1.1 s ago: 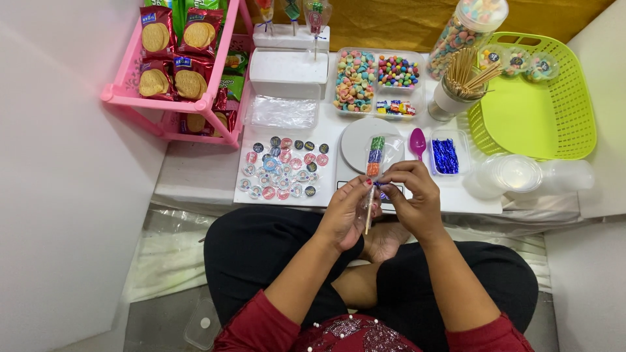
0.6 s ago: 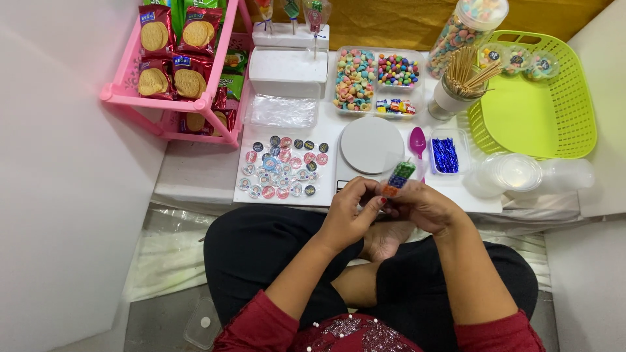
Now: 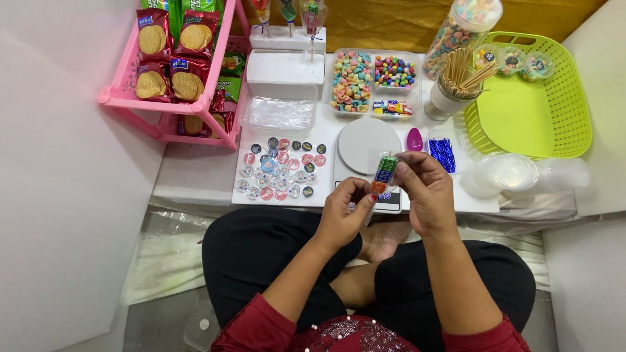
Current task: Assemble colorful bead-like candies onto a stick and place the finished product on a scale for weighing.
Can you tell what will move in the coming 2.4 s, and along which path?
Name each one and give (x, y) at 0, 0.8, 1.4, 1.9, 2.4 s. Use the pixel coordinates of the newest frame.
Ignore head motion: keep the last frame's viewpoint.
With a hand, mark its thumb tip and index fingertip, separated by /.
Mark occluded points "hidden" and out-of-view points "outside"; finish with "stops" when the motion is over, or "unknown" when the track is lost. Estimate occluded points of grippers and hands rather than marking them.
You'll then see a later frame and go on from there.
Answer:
colorful candy stick in clear wrapper: (380, 183) (366, 202) (371, 195) (352, 170) (363, 174)
left hand: (373, 193)/(372, 191) (359, 176)/(360, 177) (374, 204)/(372, 194) (352, 174)/(357, 171) (361, 185)/(366, 179)
right hand: (401, 164)/(400, 155) (388, 174)/(382, 168) (383, 172)/(386, 165) (360, 200)/(363, 185) (372, 188)/(367, 190)

